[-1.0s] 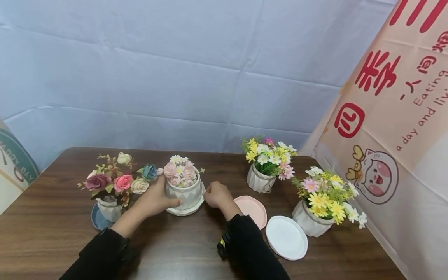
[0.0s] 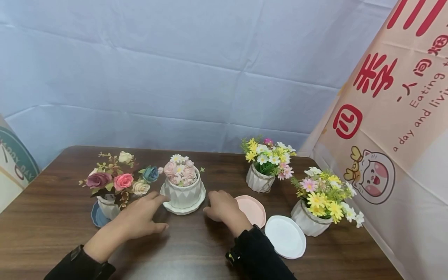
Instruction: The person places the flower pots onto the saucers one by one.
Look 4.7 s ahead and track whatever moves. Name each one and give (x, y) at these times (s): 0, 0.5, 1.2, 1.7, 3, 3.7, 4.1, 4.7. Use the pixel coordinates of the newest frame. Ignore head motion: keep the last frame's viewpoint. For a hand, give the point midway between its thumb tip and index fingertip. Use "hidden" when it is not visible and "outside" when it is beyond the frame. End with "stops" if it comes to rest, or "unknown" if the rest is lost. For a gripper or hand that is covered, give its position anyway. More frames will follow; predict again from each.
left hand: (175, 211) (181, 213) (202, 220) (215, 219) (232, 212) (235, 209) stops
right hand: (213, 206) (217, 204) (238, 200) (248, 200) (272, 191) (267, 175) stops

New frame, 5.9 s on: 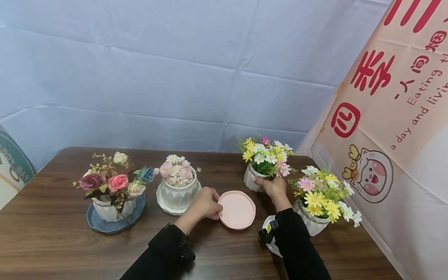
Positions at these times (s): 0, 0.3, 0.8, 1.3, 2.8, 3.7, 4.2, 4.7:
pink saucer: (237, 210) (229, 207) (223, 210) (224, 211) (224, 211) (224, 210) (223, 211) (222, 213)
white pot of daisies with a magenta flower: (262, 168) (262, 168) (262, 168) (262, 168) (265, 165) (252, 173) (242, 179) (233, 189)
left hand: (224, 206) (216, 205) (212, 208) stops
right hand: (268, 173) (268, 174) (268, 175) (267, 176) (268, 167) (255, 176) (246, 183) (237, 192)

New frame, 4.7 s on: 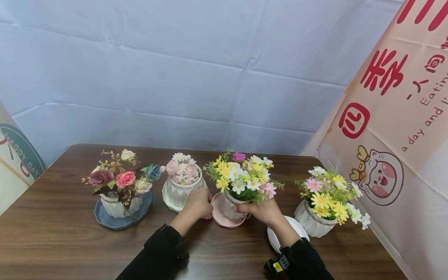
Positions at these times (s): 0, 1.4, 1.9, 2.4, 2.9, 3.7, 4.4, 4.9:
pink saucer: (227, 212) (228, 220) (228, 220) (232, 211) (234, 204) (235, 200) stops
white pot of daisies with a magenta flower: (239, 188) (233, 193) (233, 193) (235, 183) (236, 177) (237, 173) stops
left hand: (215, 206) (214, 207) (215, 208) (221, 195) (223, 187) (224, 184) stops
right hand: (242, 192) (234, 199) (235, 200) (237, 195) (238, 188) (239, 183) stops

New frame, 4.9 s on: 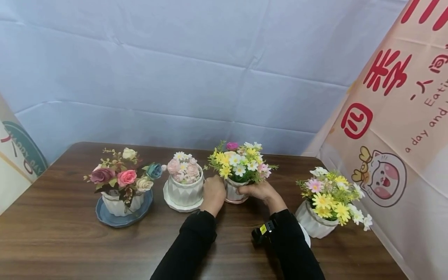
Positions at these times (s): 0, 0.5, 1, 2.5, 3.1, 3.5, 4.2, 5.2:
left hand: (227, 183) (228, 183) (226, 186) (227, 212) (227, 221) (233, 225) (258, 241) (270, 239)
right hand: (243, 183) (244, 182) (244, 180) (264, 194) (263, 202) (265, 206) (279, 219) (309, 235)

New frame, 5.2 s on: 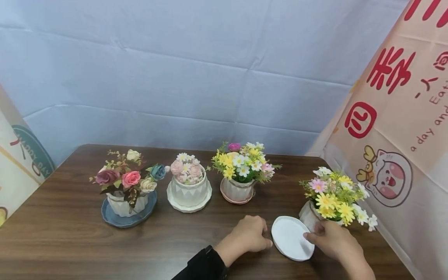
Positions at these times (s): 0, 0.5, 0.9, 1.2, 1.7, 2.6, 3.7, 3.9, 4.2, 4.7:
white saucer: (293, 238) (294, 239) (294, 239) (294, 239) (295, 240) (295, 238) (274, 213) stops
left hand: (273, 239) (278, 238) (278, 238) (278, 235) (278, 234) (280, 232) (263, 213) (263, 212) (261, 211) (259, 209)

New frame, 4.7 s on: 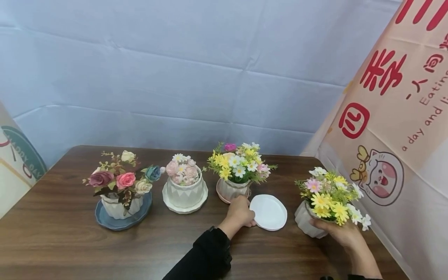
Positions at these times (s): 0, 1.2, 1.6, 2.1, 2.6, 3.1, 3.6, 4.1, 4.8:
white saucer: (269, 212) (268, 212) (268, 212) (268, 213) (268, 213) (266, 214) (266, 219) stops
white pot of yellow, pink and white daisies: (324, 206) (327, 200) (324, 202) (315, 199) (304, 197) (290, 195) (281, 194) (278, 197) (277, 198)
right hand: (325, 210) (331, 198) (329, 201) (320, 202) (309, 201) (295, 200) (287, 199) (282, 200) (280, 203)

